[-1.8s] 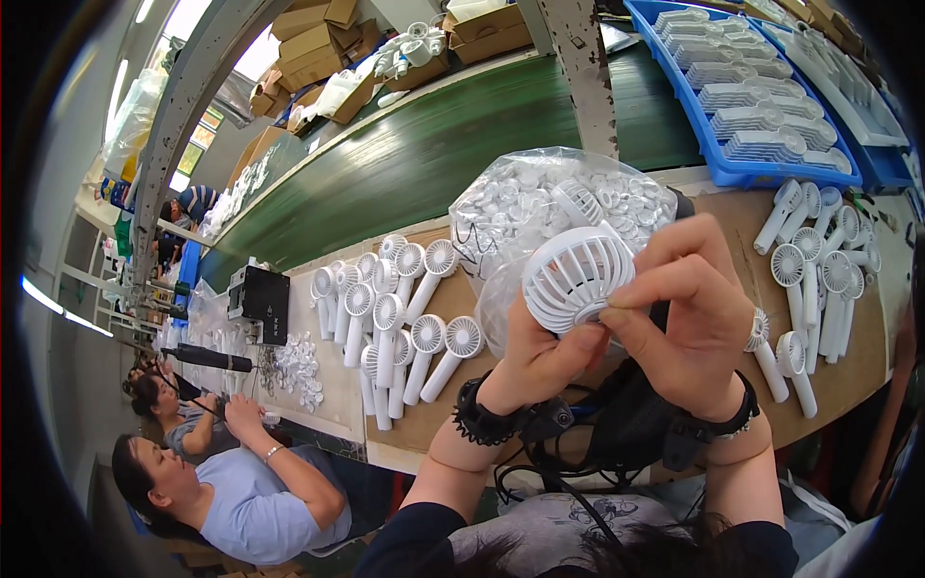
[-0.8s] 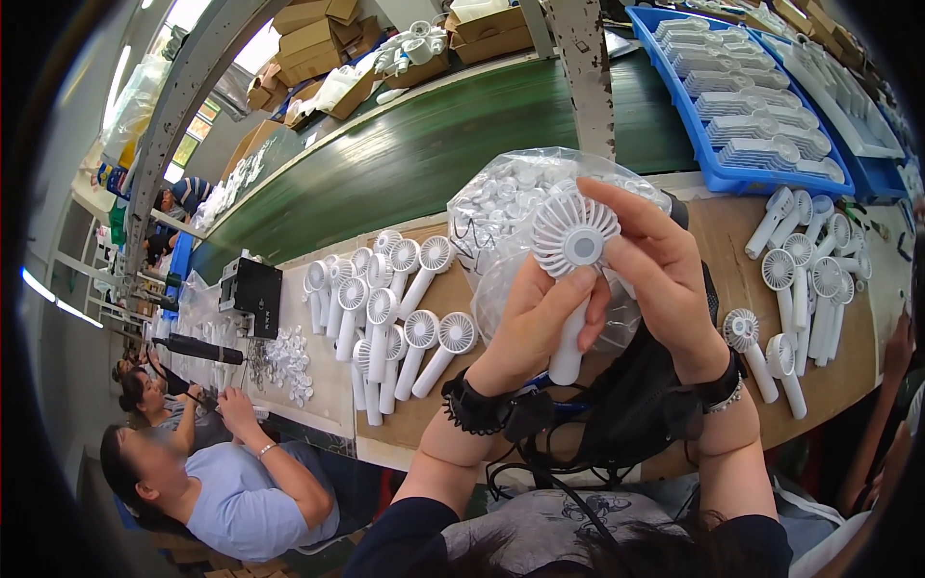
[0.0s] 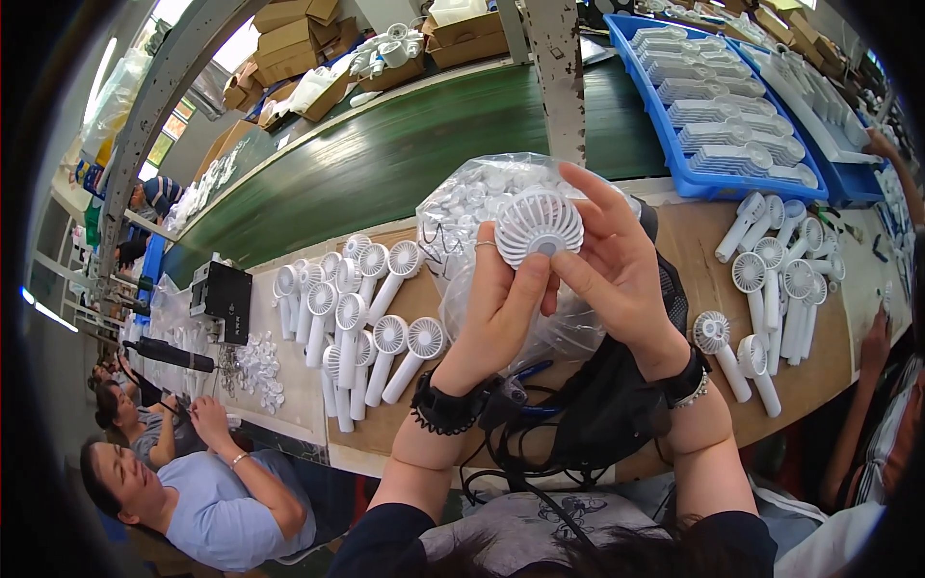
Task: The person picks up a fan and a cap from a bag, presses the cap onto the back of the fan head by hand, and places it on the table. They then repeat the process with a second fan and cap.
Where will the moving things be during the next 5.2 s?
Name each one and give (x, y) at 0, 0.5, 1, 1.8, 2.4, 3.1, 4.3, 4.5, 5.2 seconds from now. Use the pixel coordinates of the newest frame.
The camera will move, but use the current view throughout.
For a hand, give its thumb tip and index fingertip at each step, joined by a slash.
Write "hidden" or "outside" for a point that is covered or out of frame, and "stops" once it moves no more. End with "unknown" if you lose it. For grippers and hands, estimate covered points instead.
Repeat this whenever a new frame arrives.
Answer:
white handheld fan: (536, 253) (538, 254) (550, 243) (577, 240) (537, 307) (286, 370) (290, 384) stops
white handheld fan: (721, 353) (721, 353) (721, 353) (721, 353) (721, 353) (721, 353) (506, 360) (522, 363) (555, 361)
small round fan cap: hidden hidden hidden hidden hidden hidden (524, 475) (520, 505) (522, 491)
left hand: (539, 255)/(534, 218) (548, 266)/(538, 220) (562, 264)/(542, 219) (578, 260)/(554, 215) (533, 298)/(534, 251) (293, 373)/(272, 356) (480, 474)/(465, 412) (493, 471)/(466, 401) (503, 470)/(464, 410)
right hand: (562, 252)/(553, 186) (566, 262)/(552, 198) (578, 247)/(591, 177) (628, 232)/(626, 166) (605, 318)/(618, 242) (687, 339)/(693, 303) (518, 479)/(514, 467) (519, 500)/(511, 500) (517, 487)/(518, 490)

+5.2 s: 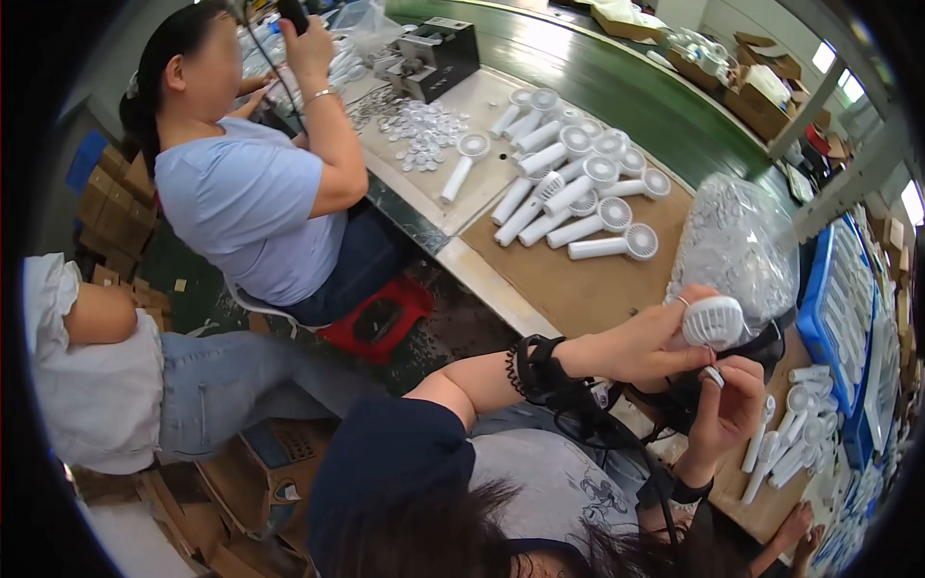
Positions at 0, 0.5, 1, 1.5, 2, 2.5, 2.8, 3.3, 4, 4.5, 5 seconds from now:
white handheld fan: (708, 328) (666, 307) (674, 329) (677, 330) (679, 338) (680, 351) (684, 353) (678, 357) (687, 354) (688, 350) (718, 360)
small round fan cap: (714, 376) (692, 371) (694, 386) (698, 381) (693, 376) (703, 383) (706, 378) (711, 377) (712, 372) (706, 367) (729, 377)
left hand: (700, 355)/(717, 294) (687, 347)/(691, 280) (697, 363)/(710, 294) (693, 357)/(709, 292) (679, 360)/(698, 293) (693, 397)/(707, 309) (698, 389)/(709, 331) (694, 389)/(705, 342) (700, 372)/(715, 335) (701, 364)/(714, 331) (714, 377)/(729, 332)
right hand: (703, 374)/(720, 371) (687, 377)/(710, 378) (686, 388)/(709, 390) (684, 386)/(709, 380) (688, 382)/(701, 382) (696, 389)/(715, 378) (702, 384)/(723, 375) (707, 378)/(734, 376) (710, 378)/(731, 373) (711, 372)/(728, 367) (729, 377)/(736, 374)

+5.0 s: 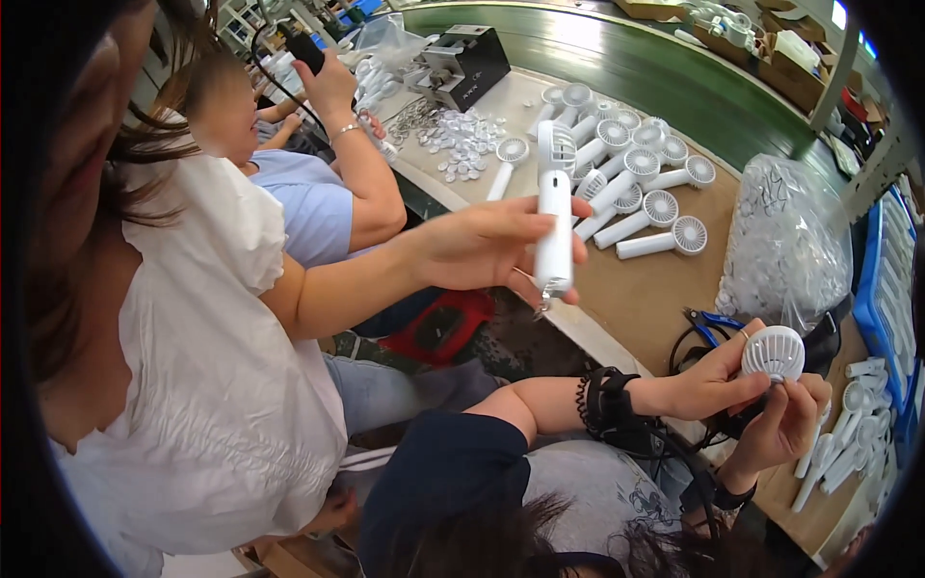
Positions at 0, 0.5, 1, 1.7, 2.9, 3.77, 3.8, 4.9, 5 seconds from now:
white handheld fan: (770, 358) (773, 348) (774, 341) (773, 341) (764, 340) (744, 351) (745, 352) (747, 344) (747, 343)
small round fan cap: (778, 380) (783, 375) (787, 371) (785, 370) (770, 363) (747, 376) (749, 377) (747, 366) (747, 365)
left hand: (762, 381)/(779, 330) (764, 383)/(781, 340) (768, 380)/(777, 337) (766, 379)/(776, 337) (756, 378)/(768, 325) (737, 392)/(749, 335) (737, 392)/(749, 335) (736, 370)/(750, 316) (736, 370)/(750, 316)
right hand: (778, 380)/(785, 378) (785, 382)/(790, 374) (787, 381)/(798, 372) (789, 383)/(794, 373) (772, 370)/(782, 361) (743, 377)/(763, 376) (743, 378)/(763, 377) (747, 370)/(766, 366) (747, 370)/(766, 366)

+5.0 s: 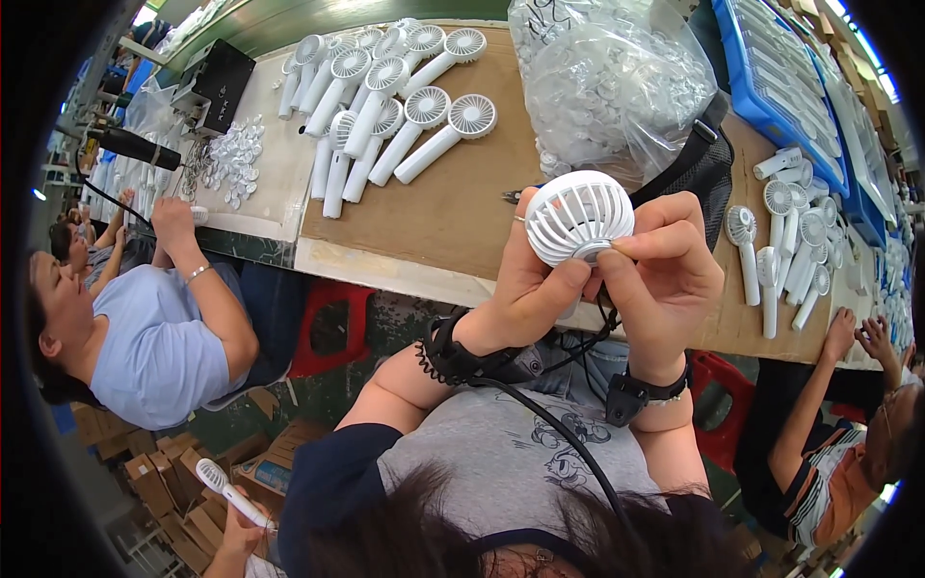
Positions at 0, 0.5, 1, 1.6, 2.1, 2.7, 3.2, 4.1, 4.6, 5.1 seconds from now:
white handheld fan: (577, 225) (571, 226) (571, 227) (564, 227) (566, 232) (578, 217) (587, 207) (578, 241) (563, 241) (547, 263)
small round fan cap: (590, 253) (582, 253) (579, 248) (580, 197) (580, 221) (597, 212) (606, 210) hidden hidden (569, 255)
left hand: (576, 266)/(569, 185) (573, 265)/(570, 196) (572, 259)/(569, 197) (559, 198)/(589, 192) (570, 230)/(579, 185) (592, 237)/(596, 189) (604, 240)/(610, 200) (596, 284)/(603, 237) (583, 268)/(588, 242) (565, 266)/(582, 242)
right hand: (593, 260)/(617, 246) (589, 251)/(618, 185) (584, 249)/(594, 180) (617, 205)/(607, 147) (585, 234)/(605, 160) (607, 218)/(613, 152) (609, 223)/(610, 156) (573, 264)/(581, 191) (566, 261)/(568, 192) (571, 272)/(576, 187)

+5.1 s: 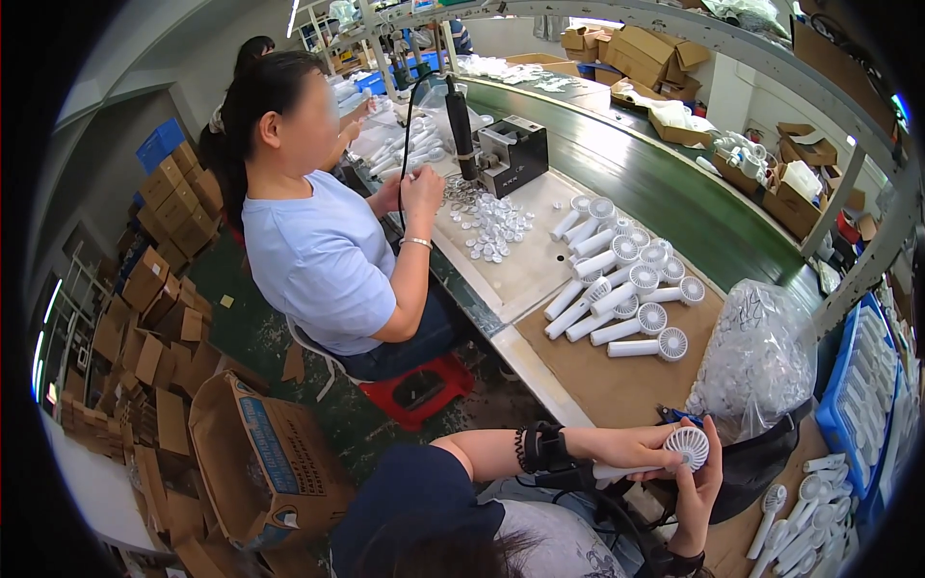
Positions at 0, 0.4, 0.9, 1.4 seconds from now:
left hand: (681, 458)/(692, 453) (680, 462)/(701, 434) (677, 454)/(692, 419) (668, 463)/(690, 429)

